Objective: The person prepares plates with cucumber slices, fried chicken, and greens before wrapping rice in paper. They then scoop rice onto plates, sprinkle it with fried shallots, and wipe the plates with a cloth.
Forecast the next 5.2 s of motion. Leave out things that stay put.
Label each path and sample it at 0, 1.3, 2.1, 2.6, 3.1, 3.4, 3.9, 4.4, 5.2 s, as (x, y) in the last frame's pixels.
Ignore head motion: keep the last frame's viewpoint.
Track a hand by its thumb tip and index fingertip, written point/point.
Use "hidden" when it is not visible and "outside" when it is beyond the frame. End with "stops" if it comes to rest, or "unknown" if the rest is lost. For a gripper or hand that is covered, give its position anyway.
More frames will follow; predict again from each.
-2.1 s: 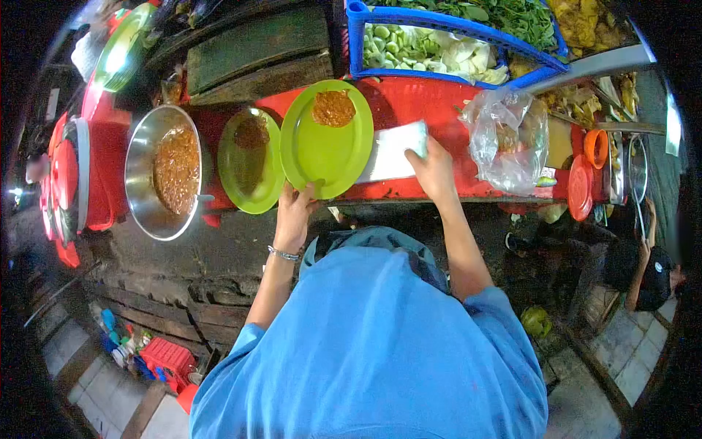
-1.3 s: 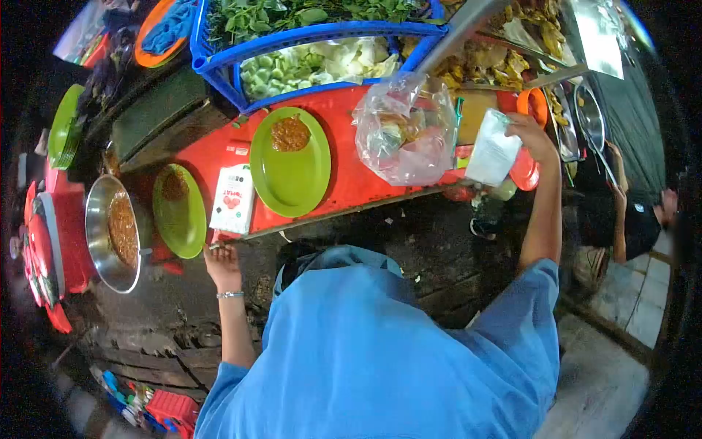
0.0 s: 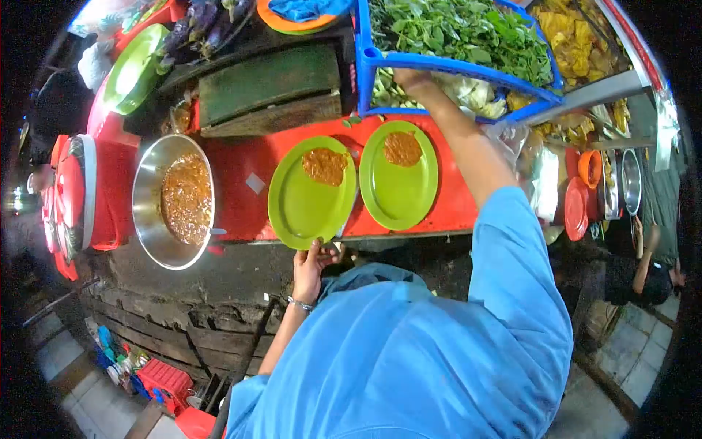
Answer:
left hand: (315, 241)/(323, 240) (293, 254)/(303, 252) (287, 247)/(297, 246) (282, 268)/(290, 264) (295, 316)/(300, 319) (312, 308)/(313, 308) (294, 293)/(296, 294) (295, 289)/(295, 287) (373, 257)/(376, 238)
right hand: (396, 65)/(391, 60) (427, 180)/(430, 165) (358, 197)/(362, 179) (388, 170)/(390, 155) (442, 102)/(450, 98) (456, 93)/(461, 77) (459, 95)/(456, 84) (446, 109)/(439, 96) (424, 186)/(429, 159)

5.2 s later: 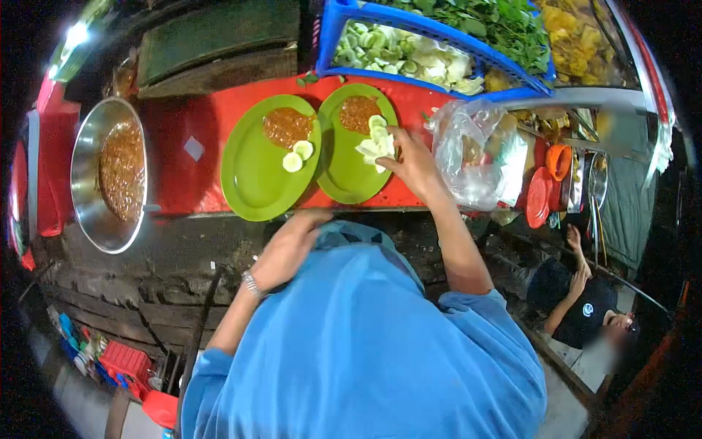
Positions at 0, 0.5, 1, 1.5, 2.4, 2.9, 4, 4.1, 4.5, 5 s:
pale cabbage leaf: hidden hidden (425, 55) (390, 80) (274, 216) (247, 209) (289, 182) (285, 177) (273, 179) (279, 178)
small cabbage chunk: hidden hidden hidden hidden hidden hidden (452, 74) (407, 96) (289, 168) (292, 166)
left hand: (321, 237)/(325, 216) (367, 198)/(376, 173) (228, 220)/(220, 216) (233, 207)/(238, 206) (262, 199)/(271, 205) (240, 192)/(243, 188) (275, 199)/(269, 188) (274, 196)/(263, 187) (266, 205)/(255, 193) (240, 216)/(230, 220)
right hand: (383, 159)/(392, 129) (383, 38)/(388, 26) (412, 60)/(418, 54) (404, 84)/(415, 76) (299, 213)/(291, 202) (291, 187)/(285, 174) (443, 76)/(453, 67) (404, 103)/(413, 88) (296, 186)/(297, 161) (429, 88)/(440, 84)

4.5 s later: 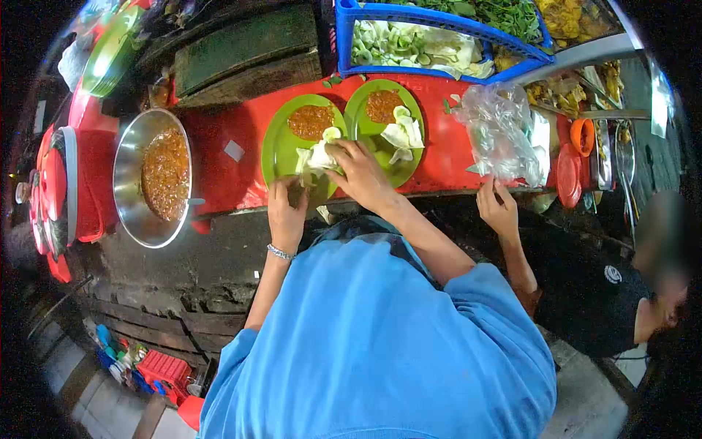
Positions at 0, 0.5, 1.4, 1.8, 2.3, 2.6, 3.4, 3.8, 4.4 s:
pale cabbage leaf: (309, 165) (315, 163) (315, 163) (307, 164) (309, 186) (383, 144) hidden hidden hidden
left hand: (305, 192)/(294, 181) (280, 201)/(271, 204) (286, 206)/(275, 193) (303, 191)/(300, 159) (301, 189)/(299, 170) (361, 173)/(356, 147) (301, 289)/(294, 283) (291, 312)/(289, 311) (216, 300)/(217, 299)
right hand: (331, 172)/(331, 148) (441, 73)/(450, 68) (342, 155)/(348, 127) (320, 174)/(319, 153) (321, 189)/(316, 174) (385, 152)/(386, 133) outside outside unknown

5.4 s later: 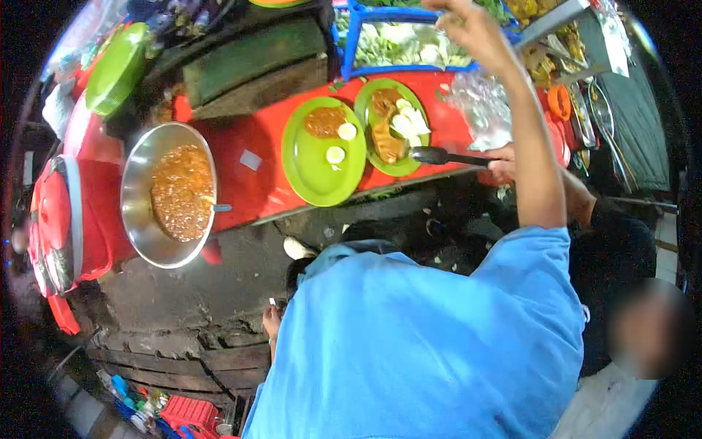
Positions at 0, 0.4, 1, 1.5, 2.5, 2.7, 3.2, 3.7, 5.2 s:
green herb sprig: (415, 75) (404, 129) (418, 151) (418, 151) (418, 151) hidden hidden hidden hidden
green herb sprig: hidden hidden outside (478, 23) (428, 160) hidden hidden hidden hidden
brown wrapping paper sheet: hidden hidden hidden hidden hidden hidden (108, 267) (106, 276) (98, 364)
left hand: (273, 306)/(278, 307) (277, 293)/(277, 293) (288, 301)/(288, 299) (307, 317)/(306, 317) (247, 315)/(251, 316) (196, 311)/(196, 309) (110, 277)/(113, 274) (107, 285)/(109, 283) (72, 333)/(69, 331)
right hand: (438, 19)/(430, 4) (414, 136)/(414, 118) outside (487, 8)/(486, 9) (436, 165)/(442, 158) (433, 199)/(431, 198) (230, 290)/(233, 284) (153, 296)/(156, 286) (94, 352)/(98, 348)

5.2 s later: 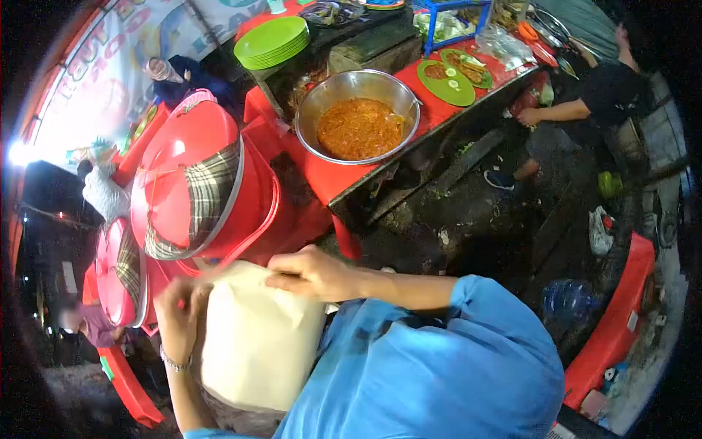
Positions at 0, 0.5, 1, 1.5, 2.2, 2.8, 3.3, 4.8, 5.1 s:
brown wrapping paper sheet: (261, 335) (323, 254) (159, 281) (98, 309) (149, 375) (103, 305) (102, 295) (100, 289) (91, 291)
pink lid with checkered cloth: (118, 272) (118, 272) (118, 272) (118, 272) (112, 282) (169, 177) (158, 170) stops
purple rice scoop: hidden hidden hidden hidden hidden (134, 294) (156, 284) hidden (97, 302)
left hand: (199, 293)/(193, 292) (246, 225)/(279, 202) (145, 294)/(130, 267) (94, 319)/(90, 299) (172, 395)/(167, 384) (121, 323)/(114, 325) (102, 311)/(97, 301) (103, 311)/(98, 303) (96, 311)/(94, 300)
right hand: (272, 286)/(277, 283) (348, 224)/(349, 222) (181, 265)/(174, 220) (110, 327)/(104, 313) (94, 275)/(89, 268) (124, 168)/(130, 147) (161, 289)/(166, 277) (90, 289)/(91, 285) (103, 301)/(94, 295)

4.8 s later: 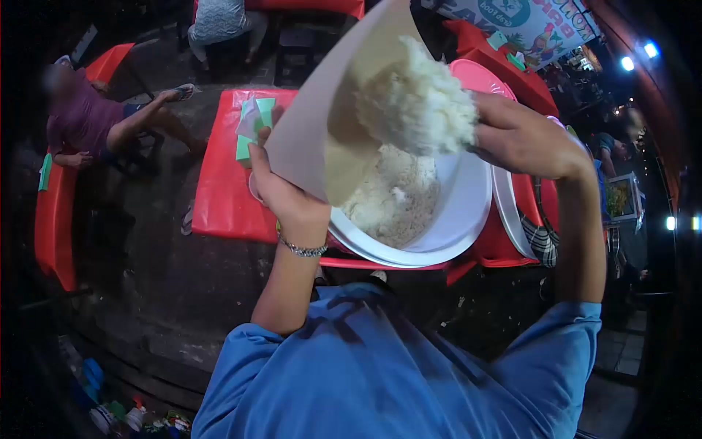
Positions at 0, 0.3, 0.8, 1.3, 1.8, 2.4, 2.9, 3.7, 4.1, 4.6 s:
brown wrapping paper sheet: (335, 115) (311, 90) (277, 134) (322, 107) (328, 115) (203, 285) (195, 225) (241, 238) (238, 238) (200, 240)
purple rice scoop: hidden (341, 144) (334, 201) (415, 169) (383, 116) (381, 188) stops
metal spoon: hidden hidden hidden hidden hidden (254, 207) (248, 203) (242, 198) (197, 219) (212, 201)
left hand: (251, 146)/(272, 123) (252, 134)/(270, 105) (226, 147)/(252, 112) (242, 133)/(271, 99) (248, 154)/(274, 124) (210, 312)/(191, 308) (164, 243)/(180, 233) (213, 239)/(229, 237) (210, 242)/(226, 238) (164, 258)/(181, 249)
right hand: (456, 148)/(446, 137) (404, 180)/(372, 132) (349, 200)/(349, 196) (456, 194)/(437, 192) (430, 172)/(421, 119) (309, 328)/(298, 319) (266, 185)/(270, 185) (269, 205)/(278, 207) (241, 233)/(246, 232) (252, 234)/(252, 214)

